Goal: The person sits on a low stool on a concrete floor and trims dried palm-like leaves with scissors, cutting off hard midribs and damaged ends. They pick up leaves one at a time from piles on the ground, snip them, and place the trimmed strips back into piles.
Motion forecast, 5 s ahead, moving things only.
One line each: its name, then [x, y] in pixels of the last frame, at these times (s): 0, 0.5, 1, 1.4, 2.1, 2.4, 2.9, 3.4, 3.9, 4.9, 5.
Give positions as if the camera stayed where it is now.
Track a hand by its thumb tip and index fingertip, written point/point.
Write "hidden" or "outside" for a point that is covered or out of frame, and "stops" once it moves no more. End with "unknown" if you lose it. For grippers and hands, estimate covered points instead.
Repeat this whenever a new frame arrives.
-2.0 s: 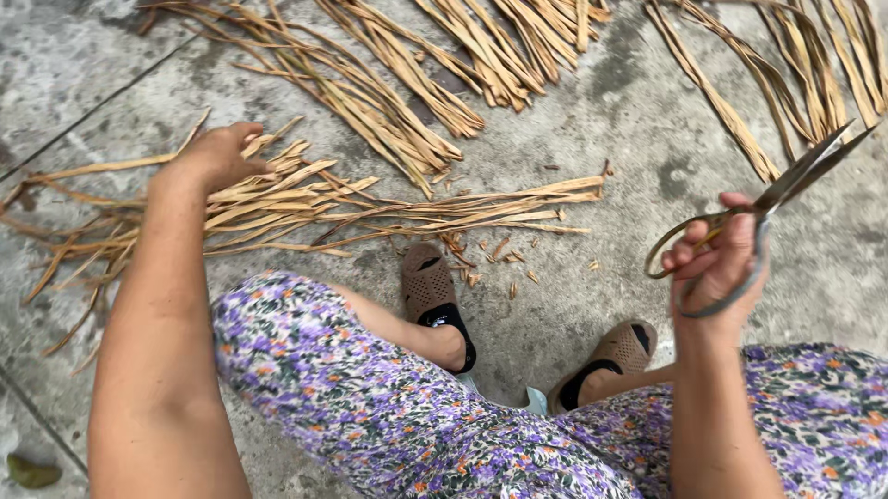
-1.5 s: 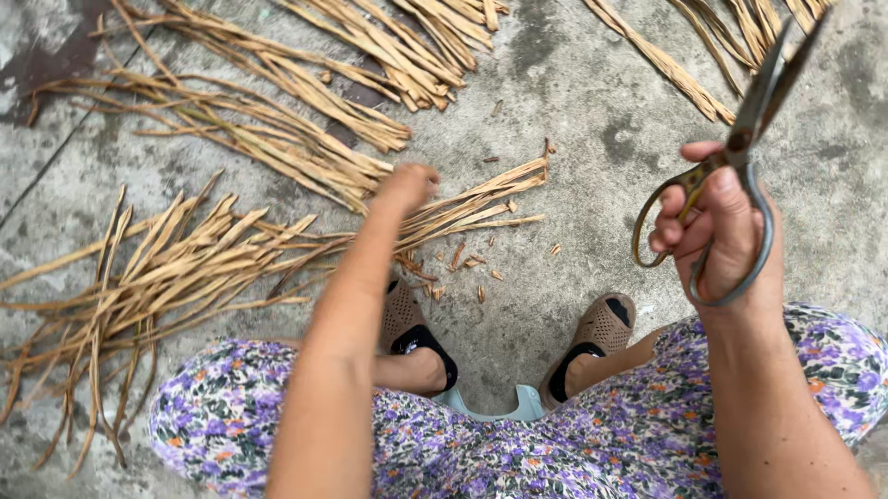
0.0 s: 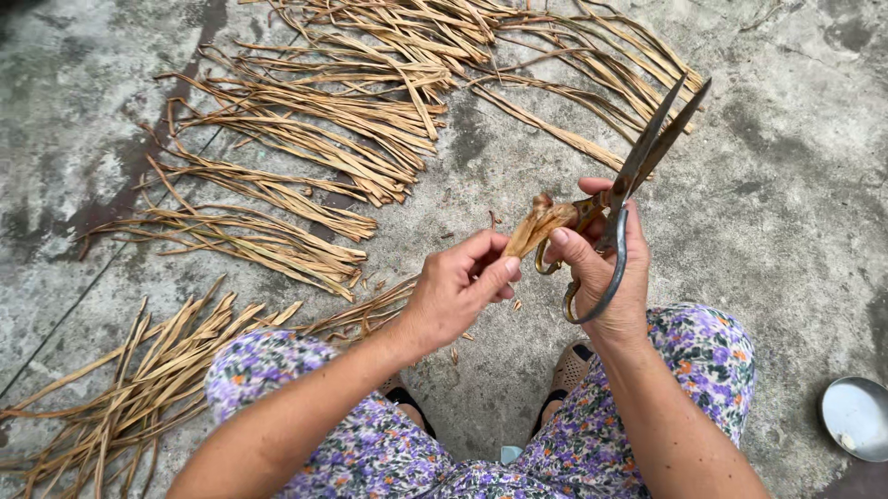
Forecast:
large metal scissors: [617, 195] [603, 206] [590, 216] [503, 259] [540, 245] [566, 249] [612, 221] [536, 248] [550, 249] [641, 257] [639, 259]
bunch of dried tan leaf strips: [524, 236] [470, 261] [469, 269] [453, 267] [467, 260] [476, 251] [491, 268] [423, 241] [421, 235] [448, 316] [451, 318]
left hand: [513, 262]/[518, 257] [466, 246]/[473, 243] [492, 254]/[498, 246] [460, 237]/[472, 229] [477, 229]/[489, 223] [490, 227]/[500, 228] [532, 283]/[524, 253] [457, 226]/[459, 221] [453, 220]/[456, 215] [481, 307]/[477, 295] [484, 309]/[481, 293]
right hand: [555, 233]/[585, 186] [545, 251]/[568, 198] [531, 254]/[554, 205] [471, 308]/[494, 237] [500, 277]/[516, 239] [508, 269]/[535, 227] [545, 246]/[576, 204] [513, 282]/[518, 240] [527, 277]/[528, 250] [618, 285]/[612, 265] [615, 284]/[609, 262]

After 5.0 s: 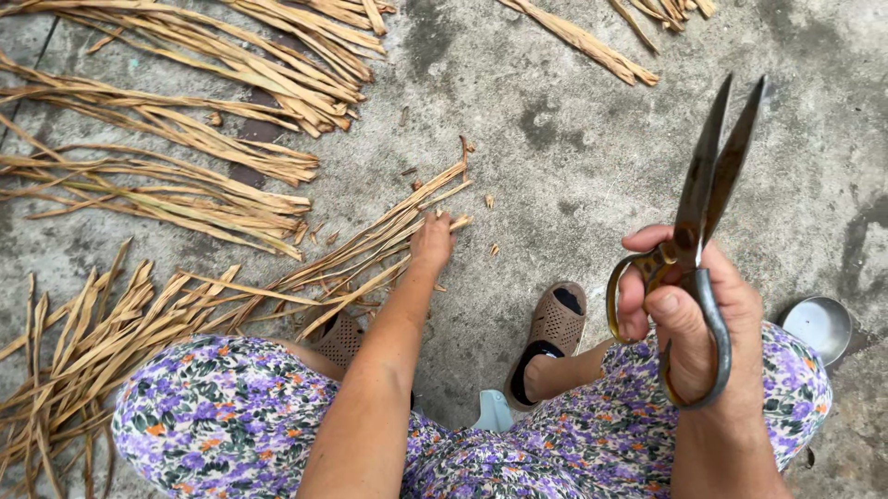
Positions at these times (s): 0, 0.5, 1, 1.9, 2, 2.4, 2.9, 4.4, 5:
large metal scissors: [687, 249] [680, 241] [573, 273] [614, 275] [637, 270] [681, 274] [679, 255] [606, 282] [599, 300]
bunch of dried tan leaf strips: [420, 249] [441, 183] [462, 283] [444, 264] [384, 247] [203, 204] [380, 237] [453, 274] [490, 310]
left hand: [456, 237]/[452, 219] [488, 150]/[488, 149] [499, 250]/[512, 225] [474, 224]/[491, 199] [384, 188]/[398, 130] [278, 121]/[223, 113] [417, 218]/[414, 208] [516, 245]/[510, 224] [555, 299]/[547, 269]
right hand: [657, 293]/[638, 241] [626, 272]/[640, 225] [522, 323]/[562, 236] [562, 311]/[570, 262] [597, 305]/[591, 254] [666, 316]/[626, 247] [667, 304]/[627, 239] [550, 332]/[573, 249] [546, 356]/[570, 265]

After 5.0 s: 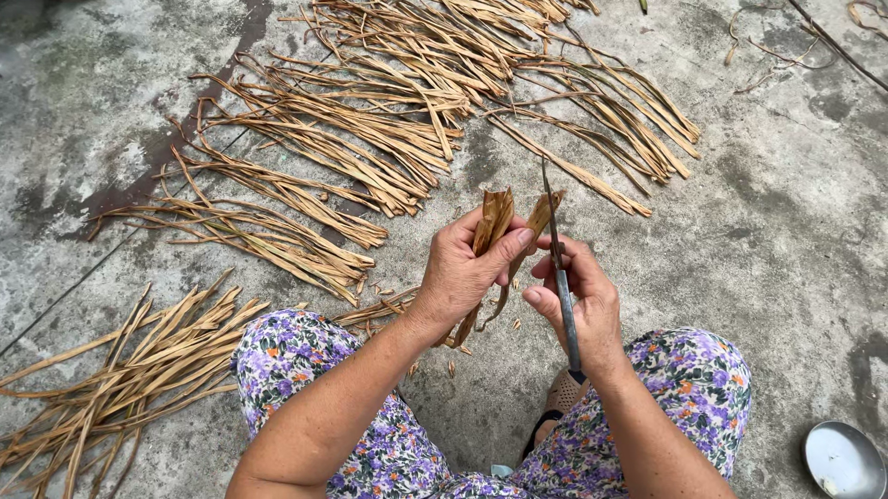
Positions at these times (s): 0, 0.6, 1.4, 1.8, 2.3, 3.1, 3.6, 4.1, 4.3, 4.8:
large metal scissors: [558, 261] [584, 252] [596, 245] [522, 281] [446, 353] [512, 280] [521, 271] [584, 247] [587, 246] [574, 252]
bunch of dried tan leaf strips: [488, 249] [490, 250] [574, 240] [494, 295] [395, 256] [393, 257] [417, 268] [413, 266] [413, 268] [405, 266]
left hand: [525, 237]/[524, 230] [514, 232]/[520, 220] [497, 226]/[500, 228] [465, 210]/[495, 216] [365, 153]/[386, 155] [412, 182]/[428, 193] [463, 218]/[477, 223] [460, 244]/[473, 259] [465, 251]/[474, 266] [457, 242]/[466, 249]
right hand: [523, 293]/[542, 244] [541, 275]/[558, 238] [549, 253]/[567, 226] [489, 303]/[503, 269] [449, 375]/[428, 339] [492, 313]/[498, 270] [502, 304]/[507, 273] [562, 270]/[567, 233] [562, 270]/[568, 242] [550, 279]/[558, 248]

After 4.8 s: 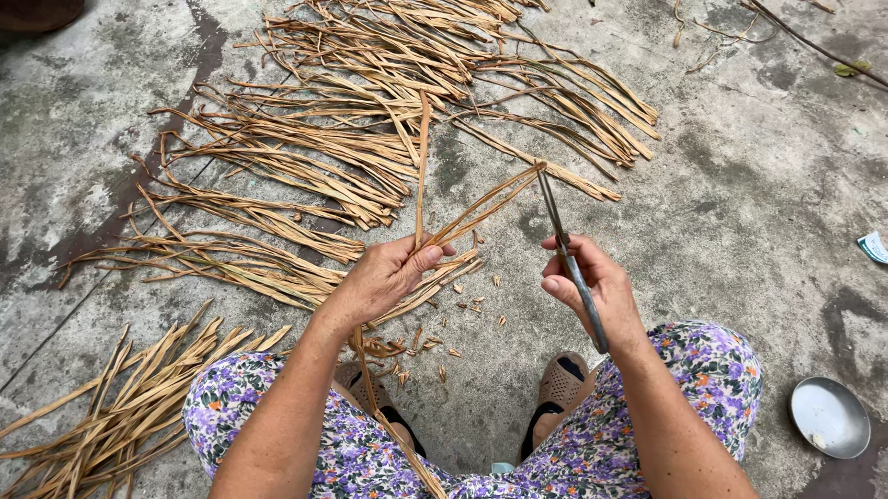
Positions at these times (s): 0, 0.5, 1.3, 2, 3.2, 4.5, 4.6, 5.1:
large metal scissors: [565, 249] [569, 246] [580, 242] [457, 302] [556, 257] [569, 299] [564, 315] [572, 264]
bunch of dried tan leaf strips: [386, 284] [396, 283] [408, 301] [410, 263] [534, 310] [426, 251] [422, 249] [441, 260]
left hand: [438, 252]/[449, 257] [441, 268]/[442, 258] [451, 298]/[459, 287] [354, 185]/[394, 203] [574, 320]/[579, 301] [469, 235]/[475, 227] [462, 230]/[467, 222] [484, 248]/[486, 241]
right hand: [541, 281]/[547, 246] [545, 273]/[551, 253] [567, 264]/[560, 246] [440, 343]/[439, 298] [535, 267]/[527, 263] [566, 339]/[584, 308] [574, 359]/[573, 319] [569, 319]/[563, 254]

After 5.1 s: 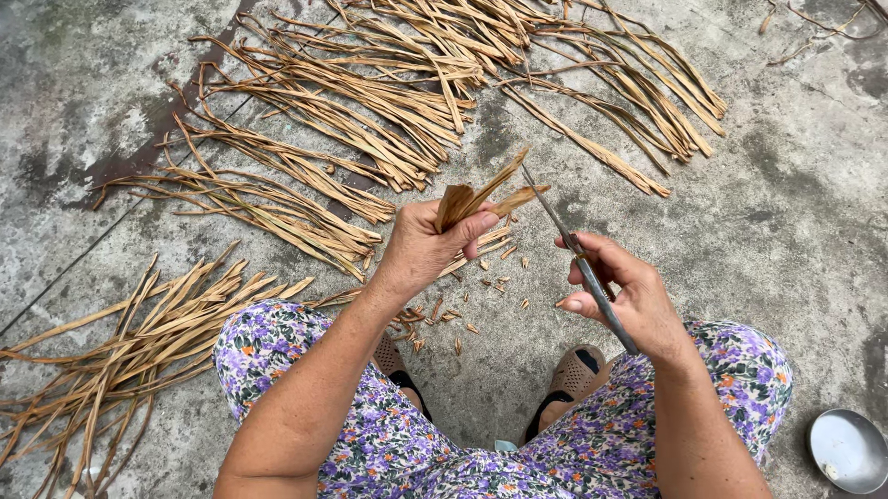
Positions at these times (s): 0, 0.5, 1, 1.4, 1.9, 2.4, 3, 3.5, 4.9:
large metal scissors: [574, 249] [609, 244] [599, 237] [590, 243] [597, 232] [576, 248] [603, 233] [606, 254] hidden
bunch of dried tan leaf strips: [447, 229] [456, 227] [466, 239] [467, 237] [473, 237] [470, 239] [471, 245] [486, 259] [200, 299]
left hand: [490, 222]/[494, 216] [496, 227]/[504, 222] [502, 232]/[512, 266] [504, 241]/[517, 261] [509, 234]/[519, 254] [506, 236]/[524, 262] [511, 264]/[516, 262] [520, 277]/[514, 284] [260, 305]/[227, 267]
right hand: [561, 302]/[568, 239] [581, 275]/[587, 236] [571, 284]/[582, 218] [566, 289]/[576, 222] [573, 280]/[579, 216] [559, 298]/[563, 232] [575, 273]/[586, 222] [568, 293]/[579, 231] unknown

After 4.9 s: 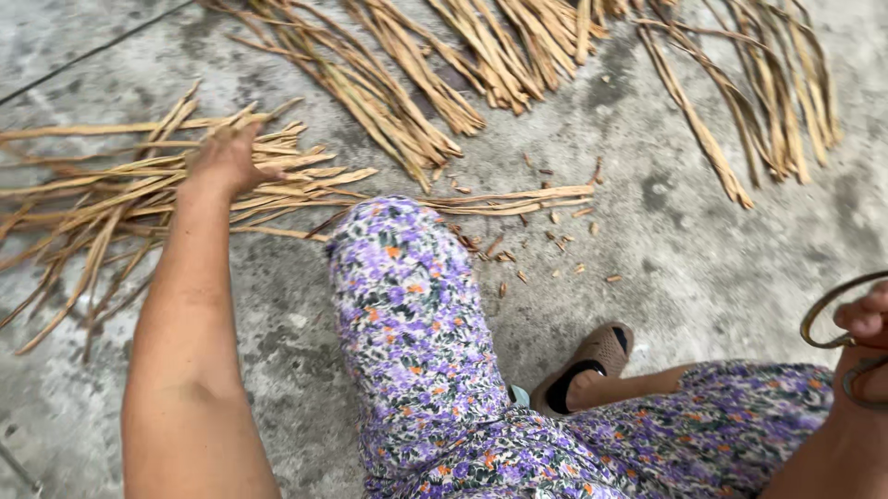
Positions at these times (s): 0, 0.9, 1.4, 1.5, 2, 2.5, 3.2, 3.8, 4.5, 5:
large metal scissors: hidden [758, 192] [778, 183] [813, 176] [774, 163] [725, 158] [711, 167] [695, 169] [685, 166] [681, 165]
small bunch of dried brownish leaf strips: [472, 204] [455, 214] [474, 207] [497, 176] [689, 176] [665, 188] [651, 173] [637, 161] [612, 166] [609, 168]
left hand: [287, 180]/[258, 123] [468, 237]/[470, 202] [478, 212]/[476, 205] [496, 184]/[498, 183] [607, 230]/[602, 220] [674, 176]/[674, 159] [662, 161]/[669, 153] [662, 166]/[666, 151] [637, 111]/[665, 118] [642, 127]/[650, 127]

